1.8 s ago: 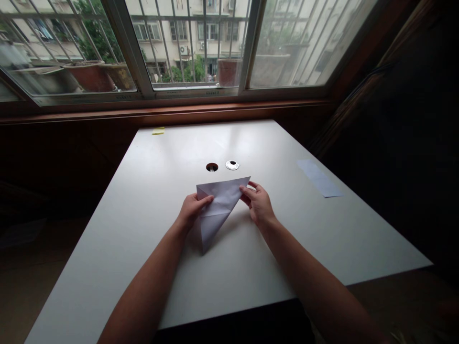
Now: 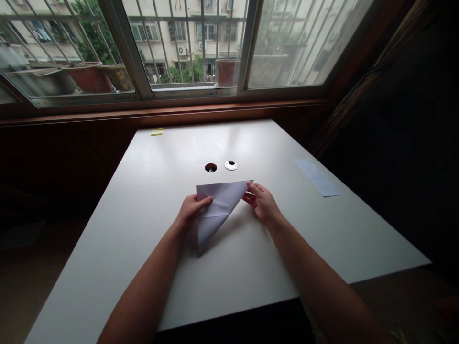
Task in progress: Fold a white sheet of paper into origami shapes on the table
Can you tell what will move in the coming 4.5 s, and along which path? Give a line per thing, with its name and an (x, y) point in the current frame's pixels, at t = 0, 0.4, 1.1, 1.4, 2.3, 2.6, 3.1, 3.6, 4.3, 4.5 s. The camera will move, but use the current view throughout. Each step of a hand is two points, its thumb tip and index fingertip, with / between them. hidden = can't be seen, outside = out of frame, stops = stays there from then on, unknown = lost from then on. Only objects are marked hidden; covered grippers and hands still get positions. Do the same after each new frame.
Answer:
white paper folded into a triangle: (217, 206) (215, 201) (221, 203) (221, 202) (226, 201) (226, 201) (236, 200) (237, 198) (237, 201) (238, 204)
left hand: (212, 199)/(212, 199) (210, 195)/(210, 194) (200, 189)/(200, 191) (199, 189)/(199, 190) (202, 190)/(202, 192) (203, 190)/(203, 193) (213, 194)/(212, 190) (217, 199)/(215, 189) (218, 200)/(217, 193) (220, 200)/(223, 193)
right hand: (249, 183)/(247, 186) (227, 203)/(225, 206) (232, 203)/(232, 207) (234, 202)/(233, 206) (236, 199)/(238, 203) (237, 198)/(238, 202) (246, 192)/(243, 198) (248, 190)/(246, 197) (244, 193)/(241, 189) (246, 191)/(242, 188)

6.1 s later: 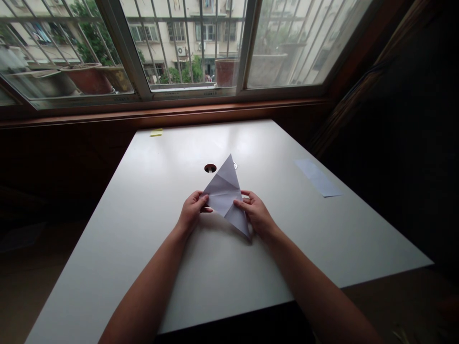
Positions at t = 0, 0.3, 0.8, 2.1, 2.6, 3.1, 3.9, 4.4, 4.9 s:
white paper folded into a triangle: (227, 194) (224, 190) (232, 194) (225, 196) (223, 196) (220, 202) (215, 216) (214, 229) (212, 230)
left hand: (209, 196)/(208, 197) (207, 195)/(205, 199) (214, 198)/(214, 203) (207, 194)/(204, 188) (203, 193)/(201, 188) (197, 193)/(195, 187) (203, 198)/(201, 189) (210, 205)/(209, 189) (209, 205)/(208, 191)
right hand: (236, 200)/(238, 193) (241, 197)/(241, 193) (244, 194)/(241, 199) (242, 195)/(238, 200) (236, 196)/(235, 201) (231, 202)/(235, 209) (245, 196)/(248, 197) (225, 207)/(225, 203) (223, 208)/(225, 205)

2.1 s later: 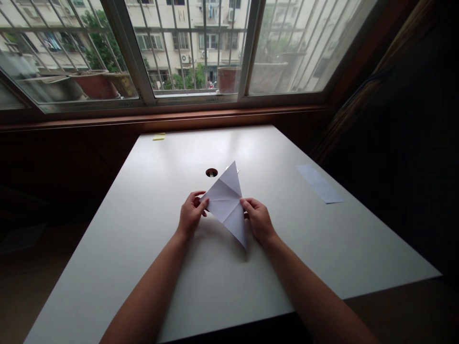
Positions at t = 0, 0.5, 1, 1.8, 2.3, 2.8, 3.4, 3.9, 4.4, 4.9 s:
white paper folded into a triangle: (227, 202) (225, 202) (222, 207) (216, 222) (215, 234) (213, 236) (215, 234) (218, 231) (223, 227) (229, 209)
left hand: (209, 199)/(206, 193) (205, 198)/(203, 193) (199, 198)/(197, 191) (205, 203)/(203, 194) (212, 210)/(211, 194) (211, 210)/(210, 196) (212, 210)/(213, 202) (214, 211)/(214, 203) (212, 210)/(213, 200) (242, 239)/(245, 223)
right hand: (243, 201)/(239, 205) (238, 201)/(237, 206) (232, 207)/(236, 214) (247, 202)/(250, 203) (226, 213)/(227, 209) (224, 214)/(227, 211) (228, 213)/(231, 215) (229, 212)/(228, 208) (232, 209)/(233, 211) (242, 200)/(243, 202)

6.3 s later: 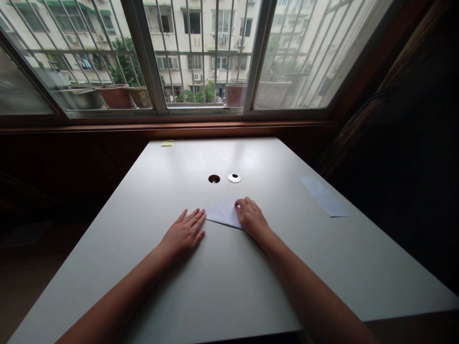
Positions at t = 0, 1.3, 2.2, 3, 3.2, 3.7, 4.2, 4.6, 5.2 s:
white paper folded into a triangle: (226, 213) (226, 213) (225, 215) (217, 208) (217, 208) (217, 207) (216, 208) (213, 207) (202, 202)
left hand: (204, 233)/(209, 215) (203, 234)/(205, 217) (220, 229)/(227, 222) (211, 222)/(215, 219) (210, 221)/(215, 219) (211, 222)/(216, 219) (211, 223)/(217, 220) (206, 220)/(213, 217) (192, 212)/(199, 208)
right hand: (238, 208)/(236, 206) (238, 207)/(236, 206) (231, 209)/(230, 209) (227, 219)/(224, 221) (225, 219)/(222, 221) (221, 221)/(219, 222) (221, 222)/(219, 223) (227, 220)/(225, 221) (246, 207)/(242, 208)

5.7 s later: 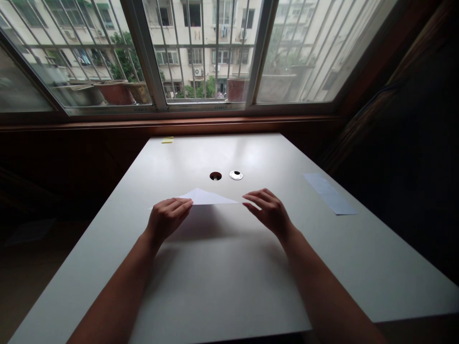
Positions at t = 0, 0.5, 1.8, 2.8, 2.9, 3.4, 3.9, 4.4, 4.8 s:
white paper folded into a triangle: (199, 197) (207, 203) (242, 187) (222, 204) (223, 204) (221, 204) (222, 205) (220, 208) (214, 217)
left hand: (188, 209)/(195, 205) (199, 216)/(207, 212) (179, 202)/(184, 196) (202, 210)/(202, 200) (201, 209)/(201, 200) (197, 205)/(197, 198) (199, 209)/(198, 196) (196, 206)/(196, 197) (193, 203)/(194, 196)
right hand: (247, 205)/(243, 198) (232, 213)/(225, 211) (257, 196)/(253, 194) (235, 202)/(234, 204) (235, 202)/(234, 205) (235, 203)/(234, 208) (237, 202)/(236, 206) (235, 207)/(233, 213) (229, 216)/(230, 227)

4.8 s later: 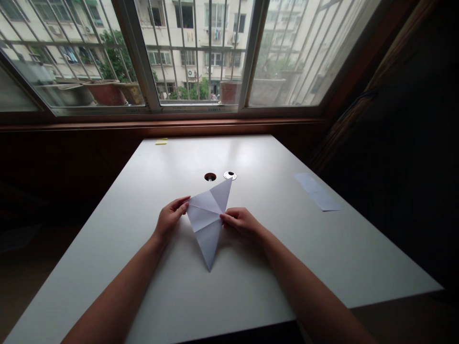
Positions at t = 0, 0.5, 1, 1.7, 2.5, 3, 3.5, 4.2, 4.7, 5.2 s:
white paper folded into a triangle: (209, 217) (208, 224) (210, 221) (210, 202) (207, 199) (205, 202) (203, 202) (198, 201) (195, 198) (201, 202)
left hand: (189, 204)/(190, 197) (191, 207)/(194, 202) (192, 204)/(190, 192) (192, 204)/(193, 194) (198, 211)/(205, 208) (200, 216)/(209, 211) (202, 217)/(210, 214) (192, 213)/(199, 210) (187, 210)/(194, 207) (198, 218)/(206, 214)
right hand: (223, 215)/(225, 226) (229, 207)/(230, 215) (233, 204)/(236, 208) (232, 200)/(233, 201) (226, 202)/(227, 213) (215, 216)/(211, 214) (214, 216)/(209, 214) (232, 208)/(228, 210) (240, 202)/(234, 200) (217, 215)/(211, 213)

